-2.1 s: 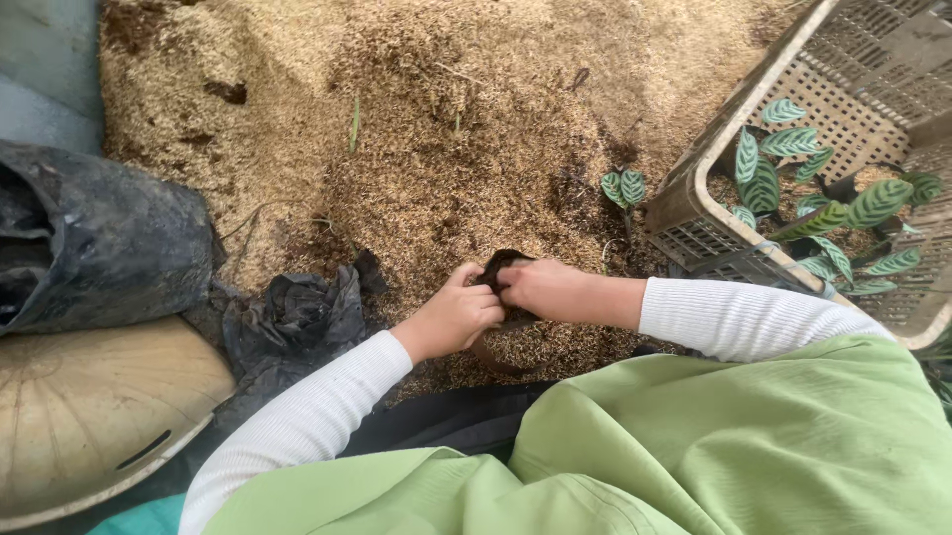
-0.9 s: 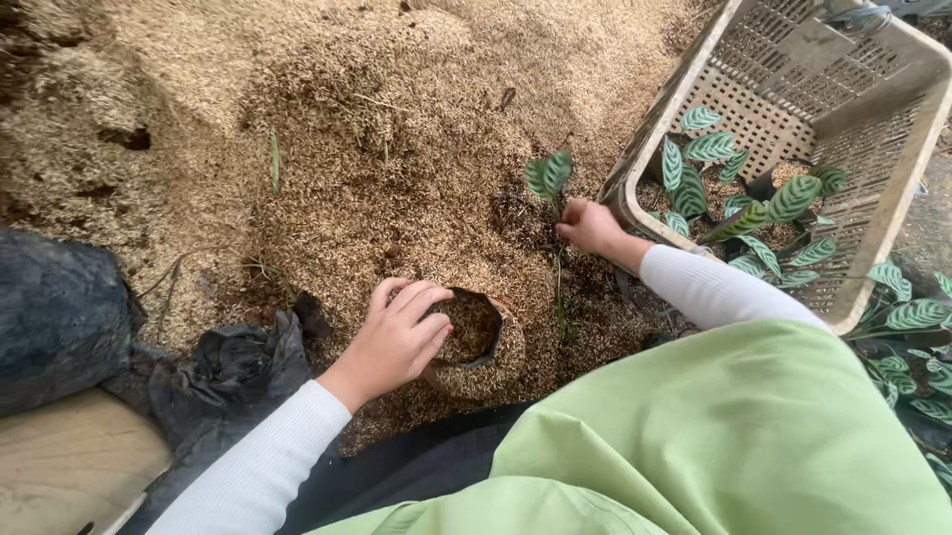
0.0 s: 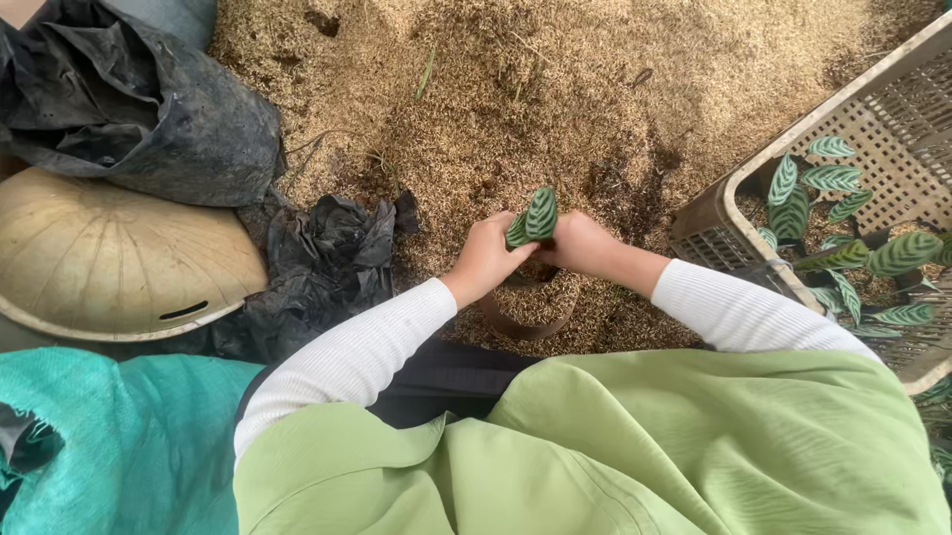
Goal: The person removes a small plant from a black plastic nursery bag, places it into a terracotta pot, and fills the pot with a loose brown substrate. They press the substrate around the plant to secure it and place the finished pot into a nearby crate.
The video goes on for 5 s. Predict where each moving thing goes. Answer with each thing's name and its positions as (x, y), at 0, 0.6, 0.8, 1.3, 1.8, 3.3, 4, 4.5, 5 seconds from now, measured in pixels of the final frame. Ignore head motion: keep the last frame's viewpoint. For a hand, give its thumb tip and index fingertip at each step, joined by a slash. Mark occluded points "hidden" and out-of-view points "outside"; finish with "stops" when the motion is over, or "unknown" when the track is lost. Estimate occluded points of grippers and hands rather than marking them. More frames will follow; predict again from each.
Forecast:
small seedling with two striped leaves: (533, 221) (536, 231) (550, 225) (556, 229) (550, 234) (560, 264) (536, 200) (547, 227) (550, 202)
left hand: (534, 246)/(524, 234) (534, 254)/(533, 242) (539, 253)/(542, 242) (544, 261)/(549, 253) (541, 268)/(547, 256) (537, 280)/(546, 269) (532, 235)/(527, 236) (534, 267)/(534, 244) (542, 247)/(545, 235)
right hand: (541, 257)/(546, 246) (549, 242)/(541, 238) (560, 195)/(546, 192) (534, 196)/(504, 194) (528, 229)/(516, 205) (529, 238)/(510, 208) (559, 274)/(528, 272) (582, 254)/(583, 256) (509, 217)/(516, 194)

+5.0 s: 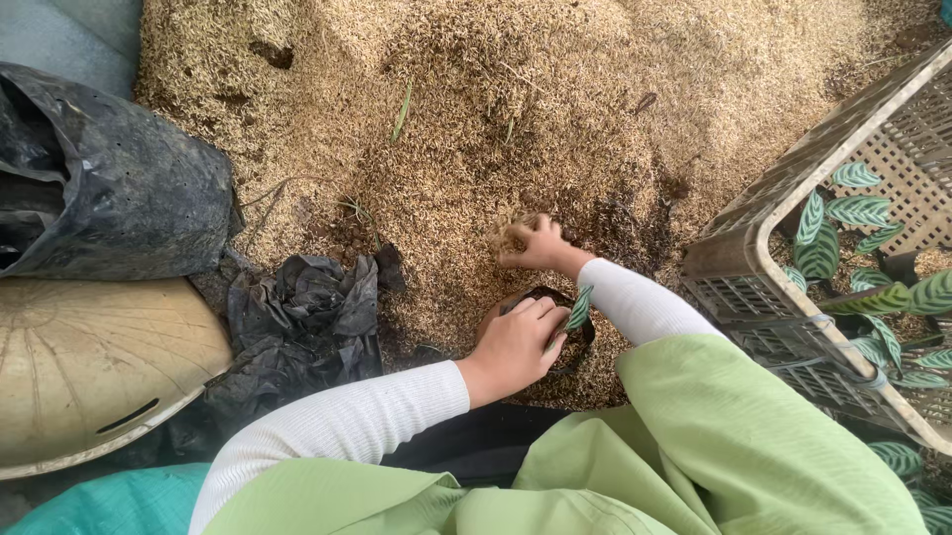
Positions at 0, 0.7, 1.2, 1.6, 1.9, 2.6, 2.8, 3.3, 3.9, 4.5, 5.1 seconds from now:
small seedling with two striped leaves: (577, 311) (573, 352) (582, 356) (578, 325) (567, 332) (570, 339) (571, 310) (554, 316) stops
small black plastic nursery bag: (550, 321) (550, 321) (550, 321) (550, 321) (564, 345) (567, 340) (566, 334) (565, 331) (563, 343) (557, 336) (558, 336)
left hand: (563, 338)/(564, 321) (557, 353)/(570, 331) (547, 349)/(560, 335) (552, 330)/(552, 316) (540, 349)/(538, 295) (546, 352)/(549, 316) (544, 320)/(549, 307) (540, 349)/(536, 320) (532, 350)/(531, 316) (517, 354)/(524, 346) (524, 360)/(522, 359)
right hand: (509, 264)/(514, 233) (563, 282)/(548, 267) (529, 309)/(510, 304) (582, 351)/(568, 320) (584, 345)/(576, 312) (577, 358)/(585, 318) (573, 346)/(589, 323) (580, 334)/(575, 314) (589, 336)/(569, 313) (582, 374)/(562, 349) (578, 365)/(552, 347)

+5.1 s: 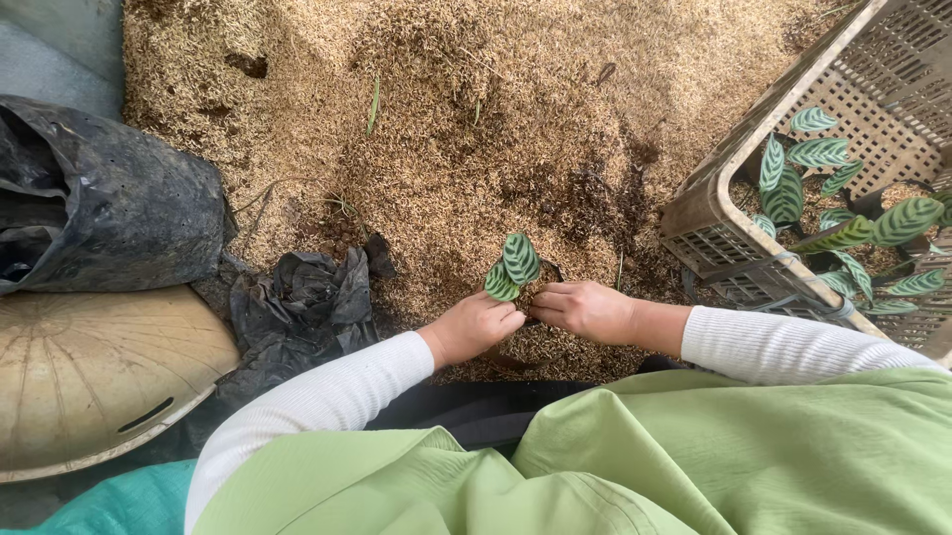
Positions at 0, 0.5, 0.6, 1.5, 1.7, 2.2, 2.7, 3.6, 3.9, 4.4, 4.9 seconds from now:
left hand: (509, 325)/(507, 324) (500, 307)/(506, 293) (502, 309)/(511, 287) (503, 300)/(515, 277) (500, 307)/(516, 293) (513, 305)/(521, 275) (513, 301)/(527, 285) (500, 319)/(504, 304) (497, 332)/(507, 321) (484, 313)/(488, 300) (502, 289)/(509, 262)
right hand: (560, 325)/(535, 311) (557, 308)/(540, 289) (560, 312)/(539, 290) (531, 236)/(521, 232) (477, 243)/(462, 223) (521, 246)/(507, 238) (515, 266)/(486, 256) (558, 318)/(536, 304) (564, 323)/(538, 314) (557, 306)/(533, 296) (553, 282)/(538, 274)

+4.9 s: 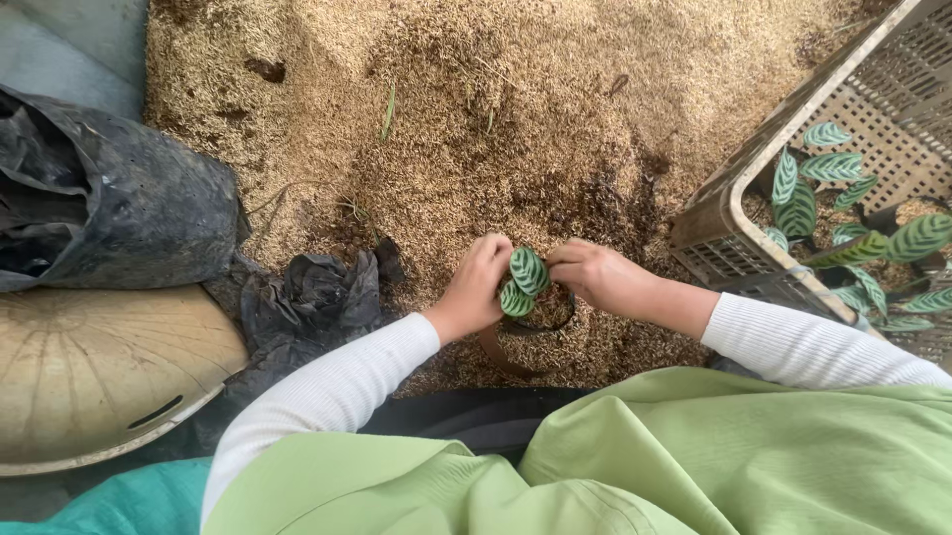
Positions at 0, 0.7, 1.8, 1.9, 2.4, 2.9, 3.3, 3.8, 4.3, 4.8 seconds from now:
left hand: (515, 292)/(522, 265) (524, 272)/(528, 259) (519, 328)/(518, 325) (511, 327)/(516, 322) (509, 340)/(510, 336) (519, 319)/(529, 289) (529, 309)/(536, 273) (523, 310)/(536, 300) (510, 327)/(518, 298) (509, 341)/(519, 329)
right hand: (566, 286)/(551, 278) (560, 284)/(556, 274) (569, 338)/(546, 322) (579, 326)/(549, 313) (552, 256)/(546, 249) (476, 257)/(451, 234) (532, 243)/(523, 227) (532, 273)/(505, 257) (572, 315)/(554, 299) (570, 333)/(541, 323)

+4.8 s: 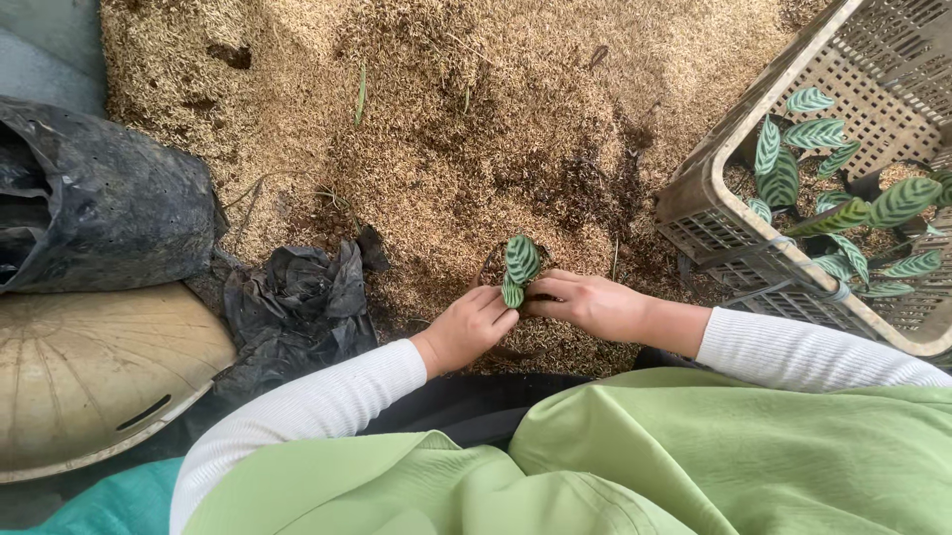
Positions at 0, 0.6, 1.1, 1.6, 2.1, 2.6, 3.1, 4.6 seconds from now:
small seedling with two striped leaves: (518, 269) (518, 269) (518, 269) (518, 269) (518, 269) (500, 271) (505, 273) (499, 284)
left hand: (502, 326)/(512, 314) (489, 292)/(494, 272) (496, 312)/(499, 289) (500, 325)/(503, 321) (490, 305)/(487, 298) (484, 270)/(470, 257) (497, 261)/(497, 245) (493, 291)/(502, 276)
right hand: (563, 315)/(532, 307) (556, 283)/(541, 273) (554, 289)/(537, 271) (554, 324)/(533, 316) (559, 292)/(542, 279) (529, 250)/(512, 235) (550, 271)/(526, 257) (551, 281)/(531, 273)

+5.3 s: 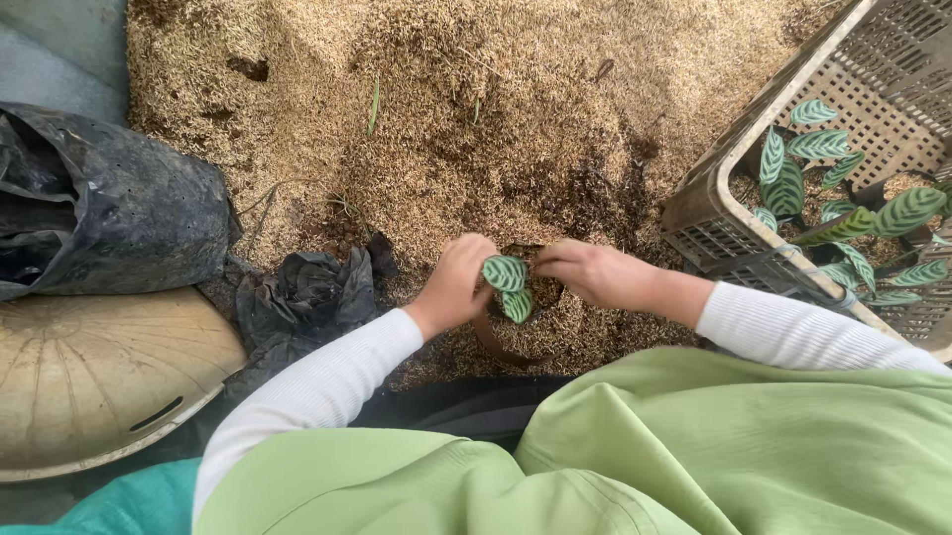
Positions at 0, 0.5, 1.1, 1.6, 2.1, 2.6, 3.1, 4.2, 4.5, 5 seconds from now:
small seedling with two striped leaves: (509, 285) (509, 285) (509, 285) (509, 285) (509, 285) (509, 285) (515, 257) (534, 257) (546, 260) (607, 256)
left hand: (500, 283)/(505, 268) (516, 322)/(528, 313) (504, 319)/(507, 289) (500, 320)/(506, 299) (514, 328)/(526, 319) (487, 284)/(486, 269) (518, 231)/(522, 244) (505, 261)/(502, 242) (509, 255)/(501, 227) (522, 323)/(525, 316)
right hand: (565, 287)/(537, 271) (564, 324)/(545, 314) (553, 317)/(538, 286) (554, 314)/(537, 292) (561, 330)/(542, 320) (538, 257)/(541, 246) (541, 245)/(544, 239) (543, 272)/(537, 258) (556, 273)/(555, 253) (573, 326)/(541, 307)

